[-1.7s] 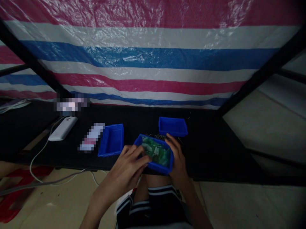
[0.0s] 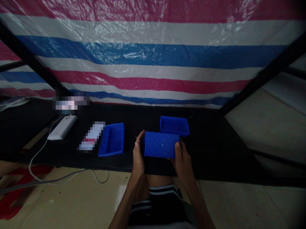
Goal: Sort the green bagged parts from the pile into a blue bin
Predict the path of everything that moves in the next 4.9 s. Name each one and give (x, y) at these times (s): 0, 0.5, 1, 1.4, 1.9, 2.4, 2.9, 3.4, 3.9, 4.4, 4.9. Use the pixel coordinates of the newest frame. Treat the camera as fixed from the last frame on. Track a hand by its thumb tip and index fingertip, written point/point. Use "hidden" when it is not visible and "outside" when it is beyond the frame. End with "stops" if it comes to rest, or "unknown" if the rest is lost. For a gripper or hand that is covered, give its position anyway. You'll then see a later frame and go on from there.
blue plastic bin: (161, 145) (170, 139) (184, 139) (195, 139) (200, 143) (179, 134) (144, 123) (139, 120) stops
blue plastic bin: (175, 125) (175, 125) (175, 125) (175, 125) (175, 125) (175, 125) (175, 125) (175, 125) (172, 125) (170, 120) (167, 121)
pile of green bagged parts: hidden (164, 157) (162, 147) (163, 145) (159, 148) stops
left hand: (136, 141)/(144, 132) (155, 147)/(153, 134) (154, 141)/(154, 131) (165, 147)/(166, 138) (154, 163)/(156, 151) (143, 165)/(145, 157) (117, 155)/(118, 148) (123, 150)/(122, 144) (132, 129)/(134, 122) (136, 126)/(141, 124) (137, 128)/(142, 126)
right hand: (177, 143)/(172, 142) (188, 140)/(177, 148) unknown

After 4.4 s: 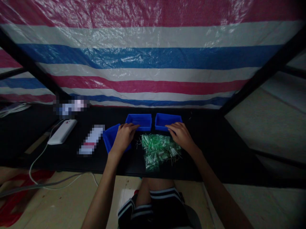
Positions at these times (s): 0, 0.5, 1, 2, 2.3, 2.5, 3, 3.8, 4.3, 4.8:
blue plastic bin: (114, 138) (114, 138) (114, 138) (116, 141) (114, 147) (112, 151) (119, 153) stops
left hand: (136, 129)/(141, 126) (137, 131)/(141, 128) (139, 131)/(141, 131) (125, 153)/(123, 147) (117, 164)/(119, 160) (112, 170)/(115, 167) (114, 172)/(118, 170) (113, 171)/(119, 164) (151, 160)/(152, 152) (157, 167)/(149, 154)
right hand: (170, 130)/(165, 127) (171, 132)/(162, 130) (171, 133)/(163, 130) (182, 137)/(176, 131) (182, 137)/(176, 132) (183, 137)/(177, 133) (191, 140)/(186, 137) (190, 140)/(185, 138) (172, 149)/(170, 144) (175, 148)/(173, 144)

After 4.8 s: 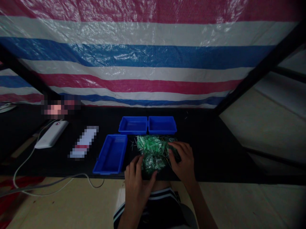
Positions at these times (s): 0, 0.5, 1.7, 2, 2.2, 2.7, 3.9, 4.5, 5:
left hand: (153, 169)/(144, 156) (149, 169)/(146, 157) (154, 152)/(153, 140) (149, 148)/(148, 140) (148, 147)/(147, 142) (151, 149)/(149, 150) (152, 150)/(151, 150) (150, 149)/(150, 149) (145, 149)/(149, 151)
right hand: (170, 149)/(168, 144) (171, 148)/(170, 144) (166, 147)/(165, 152) (163, 150)/(163, 155) (161, 151)/(161, 155) (163, 148)/(162, 151) (161, 151)/(161, 150) (161, 150)/(160, 151) (163, 152)/(157, 150)

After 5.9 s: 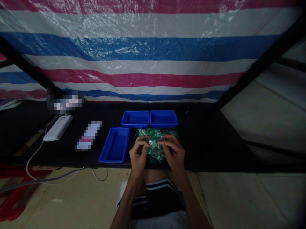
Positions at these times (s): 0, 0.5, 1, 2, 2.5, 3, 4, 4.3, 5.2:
small bag of green parts: (154, 144) (156, 140) (119, 139) stops
small bag of green parts: hidden hidden hidden hidden hidden (161, 153) (156, 147) (152, 146) (154, 145)
left hand: (148, 143)/(149, 147) (145, 143)/(147, 138) (146, 144)/(150, 147) (145, 144)/(151, 149) (145, 144)/(152, 149) (147, 143)/(152, 149) (152, 147)/(152, 154) (148, 144)/(148, 151) (150, 145)/(143, 134)
right hand: (164, 143)/(158, 145) (162, 140)/(161, 134) (141, 127)/(136, 118) (160, 158)/(166, 148) (162, 155)/(164, 149) (162, 152)/(164, 147) (159, 143)/(154, 144) (157, 144)/(156, 147) (160, 146)/(160, 139)

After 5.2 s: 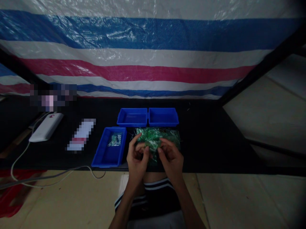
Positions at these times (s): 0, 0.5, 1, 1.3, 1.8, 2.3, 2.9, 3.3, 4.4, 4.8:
small bag of green parts: (153, 148) (152, 152) (156, 149) (153, 147) (142, 151) (117, 148) (111, 151) stops
small bag of green parts: hidden hidden hidden hidden hidden (148, 160) (148, 160) (150, 159) (150, 153) (150, 154)
left hand: (149, 147)/(141, 135) (148, 148)/(150, 152) (151, 149)/(151, 151) (147, 151)/(148, 154) (135, 161)/(138, 158) (108, 161)/(110, 161) (117, 169)/(123, 164) (131, 162)/(135, 159) (146, 155)/(145, 158) (144, 154)/(145, 154)
right hand: (159, 149)/(160, 141) (160, 151)/(157, 146) (159, 150)/(162, 138) (160, 151)/(160, 142) (148, 159)/(147, 164) (152, 160)/(147, 160) (154, 159)/(159, 157) (156, 160)/(157, 164) (156, 155)/(157, 159) (159, 155)/(158, 155)

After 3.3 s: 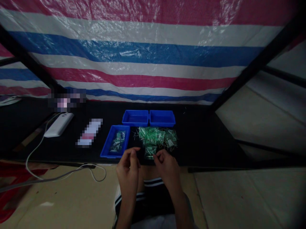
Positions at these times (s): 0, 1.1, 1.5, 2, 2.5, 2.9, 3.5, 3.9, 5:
small bag of green parts: (151, 152) (151, 145) (152, 146) (150, 145) (153, 148) (152, 150) (152, 148) (152, 152) (118, 141)
left hand: (136, 150)/(139, 150) (148, 146)/(147, 151) (146, 145)/(147, 148) (146, 146)/(143, 144) (151, 147)/(150, 149) (143, 146)/(149, 146) (148, 148)/(147, 149) (144, 147)/(148, 150) (135, 147)/(137, 144)
right hand: (156, 155)/(157, 158) (156, 147)/(157, 152) (159, 147)/(158, 148) (155, 147)/(157, 140) (157, 147)/(157, 146) (163, 146)/(155, 147) (157, 149)/(155, 148) (164, 147)/(155, 145) (166, 142)/(168, 139)

